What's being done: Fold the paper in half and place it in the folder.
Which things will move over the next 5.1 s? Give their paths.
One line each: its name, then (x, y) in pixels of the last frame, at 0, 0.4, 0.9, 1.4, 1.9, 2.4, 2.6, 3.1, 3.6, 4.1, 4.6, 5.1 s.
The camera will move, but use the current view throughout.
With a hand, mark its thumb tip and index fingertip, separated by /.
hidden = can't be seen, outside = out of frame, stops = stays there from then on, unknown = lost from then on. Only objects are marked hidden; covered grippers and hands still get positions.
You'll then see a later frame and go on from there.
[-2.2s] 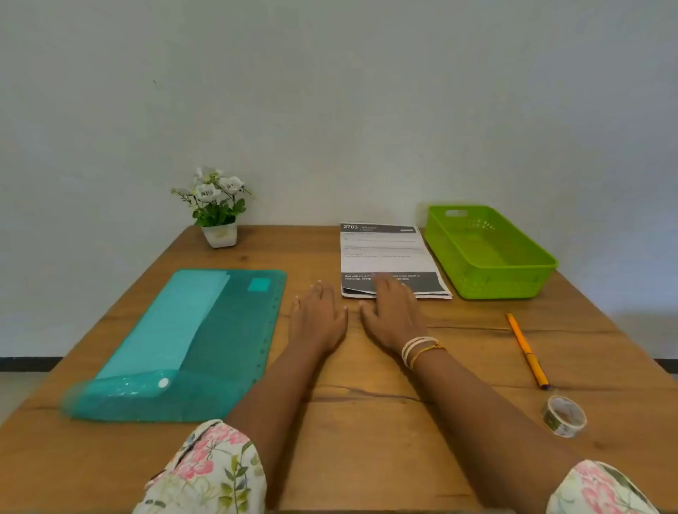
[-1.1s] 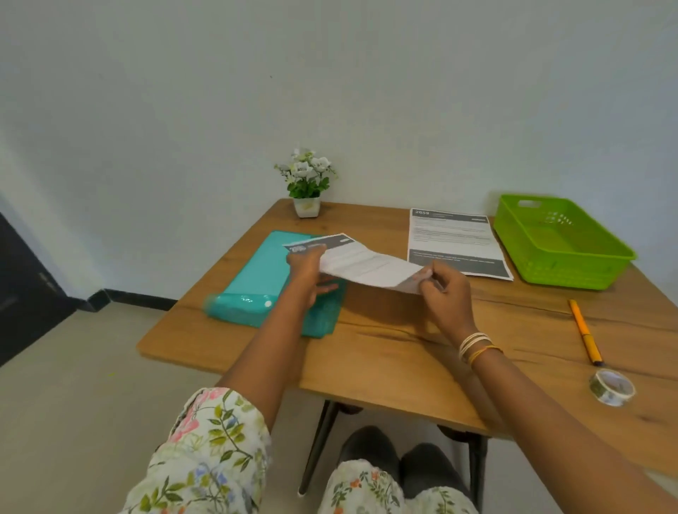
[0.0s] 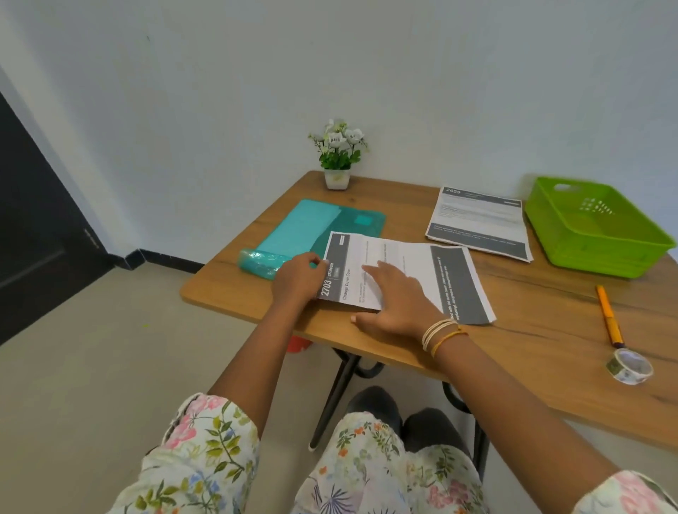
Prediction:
printed paper sheet: (403, 276) (407, 272) (405, 273) (407, 276) (407, 276) (407, 276) (410, 276) (425, 274) stops
teal plastic folder: (310, 236) (291, 236) (282, 237) stops
left hand: (324, 257)/(321, 264) (293, 252)/(281, 258) (322, 259)/(319, 249) (335, 274)/(317, 289) (344, 279)/(323, 274) (342, 274)/(325, 283) (344, 269)/(335, 275) (394, 287)/(380, 270) (392, 302)/(379, 281) (380, 283)/(370, 262) (359, 278)/(352, 264) (376, 266)/(373, 251)
right hand: (352, 313)/(365, 265) (378, 293)/(373, 267) (361, 294)/(366, 269) (347, 288)/(353, 267) (355, 288)/(364, 266) (415, 285)/(431, 266) (414, 285)/(430, 266) (417, 284)/(428, 269) (408, 277)/(409, 265) (393, 291)/(395, 275) (390, 293)/(394, 276) (387, 250)/(375, 273)

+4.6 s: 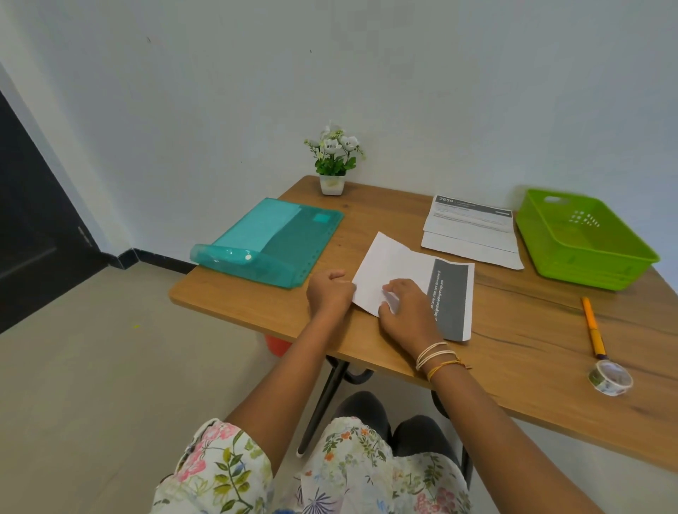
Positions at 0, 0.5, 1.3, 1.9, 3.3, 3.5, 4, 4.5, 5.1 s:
printed paper sheet: (417, 283) (415, 285) (409, 282) (385, 280) (399, 288) (397, 288) (396, 287) (402, 284) (418, 273)
left hand: (349, 284)/(343, 270) (365, 272)/(364, 257) (384, 290)/(382, 270) (347, 279)/(340, 264) (396, 304)/(397, 285) (394, 306)/(397, 287) (393, 303)/(378, 278) (391, 302)/(377, 275) (316, 274)/(315, 253)
right hand: (379, 299)/(384, 282) (377, 257)/(365, 279) (410, 299)/(424, 282) (405, 302)/(403, 292) (439, 295)/(433, 280) (433, 294)/(430, 280) (427, 300)/(437, 283) (406, 296)/(437, 288) (352, 274)/(372, 253)

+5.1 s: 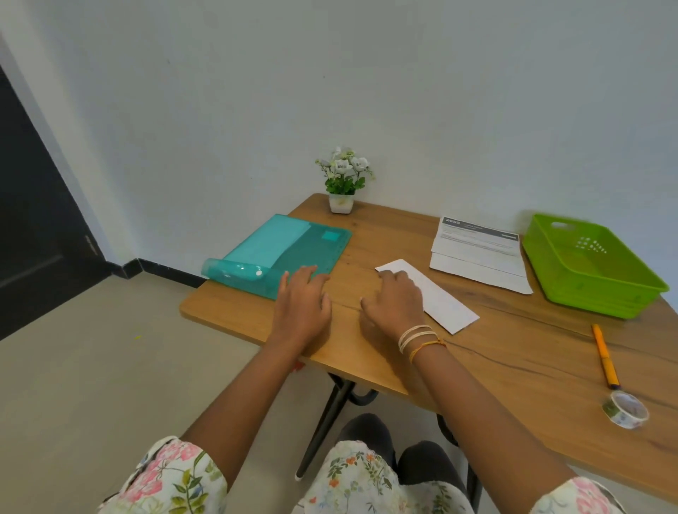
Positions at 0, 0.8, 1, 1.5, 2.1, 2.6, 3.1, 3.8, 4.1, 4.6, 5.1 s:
teal plastic folder: (283, 253) (284, 254) (297, 258) (306, 264) stops
white envelope: hidden hidden hidden hidden hidden hidden (282, 258) (281, 259) (292, 267) (316, 291) (363, 290)
left hand: (326, 293)/(326, 272) (252, 274)/(259, 252) (259, 266)/(272, 258) (282, 287)/(280, 262) (270, 291)/(269, 275) (265, 272)/(267, 277) (268, 274)/(267, 279) (271, 275)/(270, 280) (270, 276)/(269, 282) (272, 279)/(270, 284) (275, 283)/(272, 285)
right hand: (362, 294)/(382, 273) (302, 298)/(293, 288) (336, 298)/(322, 287) (353, 323)/(338, 302) (325, 309)/(326, 298) (325, 293)/(325, 293) (312, 285)/(315, 273) (301, 279)/(301, 281) (324, 281)/(322, 283) (353, 299)/(359, 288) (428, 295)/(422, 292)

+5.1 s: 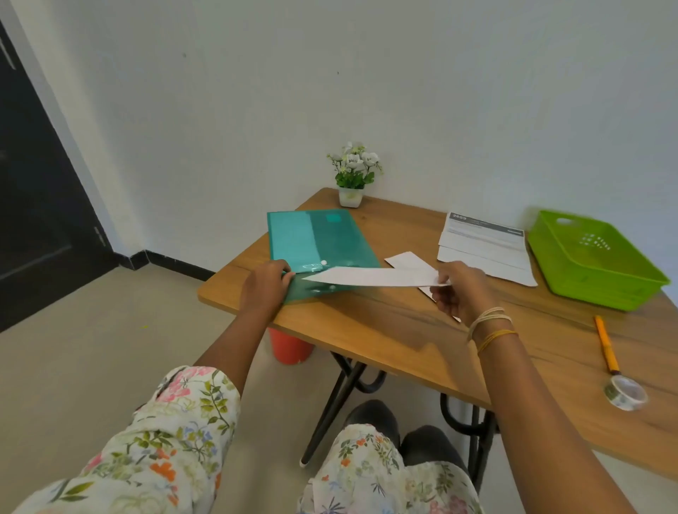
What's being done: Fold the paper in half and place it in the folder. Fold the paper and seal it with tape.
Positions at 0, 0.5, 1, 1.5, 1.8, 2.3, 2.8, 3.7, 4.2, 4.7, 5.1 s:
white envelope: (376, 277) (378, 267) (346, 253) (344, 260) (347, 265) (355, 270) (355, 265) (350, 261) stops
left hand: (290, 270)/(286, 272) (295, 256)/(292, 271) (320, 227)/(340, 247) (344, 262)/(340, 256) (341, 274)/(316, 243) (351, 278)/(346, 257) (365, 284)/(367, 270) (387, 305)/(380, 287) (385, 302)/(376, 287) (375, 305)/(372, 284) (390, 306)/(375, 282)
right hand: (439, 282)/(433, 278) (440, 287)/(436, 278) (389, 270)/(380, 260) (362, 302)/(358, 290) (352, 307)/(352, 295) (373, 319)/(369, 297) (387, 309)/(384, 307) (399, 311)/(392, 303) (389, 302)/(386, 289) stops

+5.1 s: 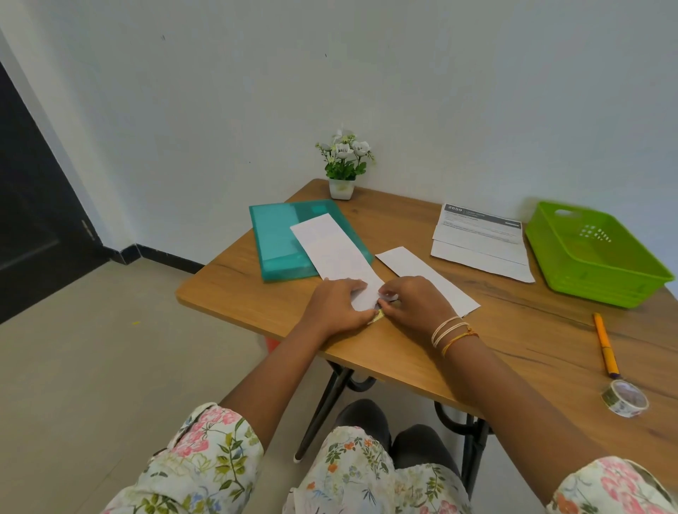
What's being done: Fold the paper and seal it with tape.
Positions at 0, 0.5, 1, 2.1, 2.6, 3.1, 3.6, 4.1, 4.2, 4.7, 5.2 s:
printed paper sheet: (428, 277) (428, 277) (433, 286) (420, 331) (404, 326) (402, 328) (390, 310) (394, 310) (394, 308) (387, 305) (380, 305)
white envelope: (339, 259) (341, 258) (338, 253) (335, 256) (342, 259) (348, 256) (356, 258) (367, 257) stops
left hand: (379, 307)/(364, 281) (369, 301)/(366, 291) (363, 292)/(367, 292) (359, 287)/(365, 281) (364, 288)/(371, 269) (364, 285)/(365, 267) (368, 292)/(370, 281) (362, 287)/(360, 288) (365, 288)/(362, 291) stops
right hand: (380, 299)/(378, 288) (392, 284)/(394, 278) (417, 289)/(445, 283) (404, 319)/(413, 290) (389, 313)/(391, 299) (396, 322)/(410, 325) (387, 299)/(396, 303) (389, 318)/(404, 311) (390, 312)/(406, 300) (375, 312)/(390, 289) (385, 293)/(387, 289)

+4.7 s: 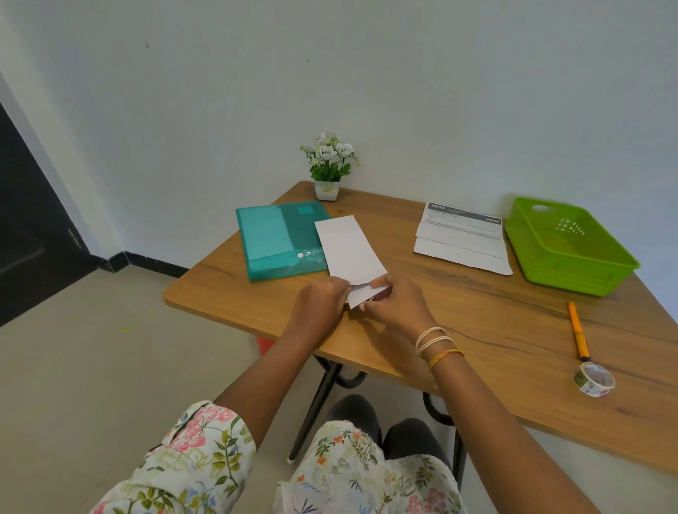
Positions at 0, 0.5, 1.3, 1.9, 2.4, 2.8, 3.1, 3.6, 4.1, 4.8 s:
white envelope: (350, 251) (352, 253) (360, 259) (364, 262) (366, 264) (366, 264) (372, 266) (381, 258) (395, 249) (436, 294)
left hand: (349, 285)/(346, 288) (351, 288)/(349, 292) (353, 292)/(356, 286) (361, 293)/(357, 297) (359, 302)/(363, 295) (351, 306)/(355, 294) (353, 296)/(351, 279) (374, 283)/(343, 253) (392, 287)/(375, 260) (397, 297)/(392, 271)
right hand: (358, 306)/(372, 284) (367, 288)/(370, 284) (383, 289)/(378, 285) (378, 307)/(378, 298) (380, 305)/(375, 301) (388, 308)/(382, 300) (390, 306)/(387, 302) (382, 303)/(394, 286) (411, 285)/(411, 270) (495, 309)/(491, 301)

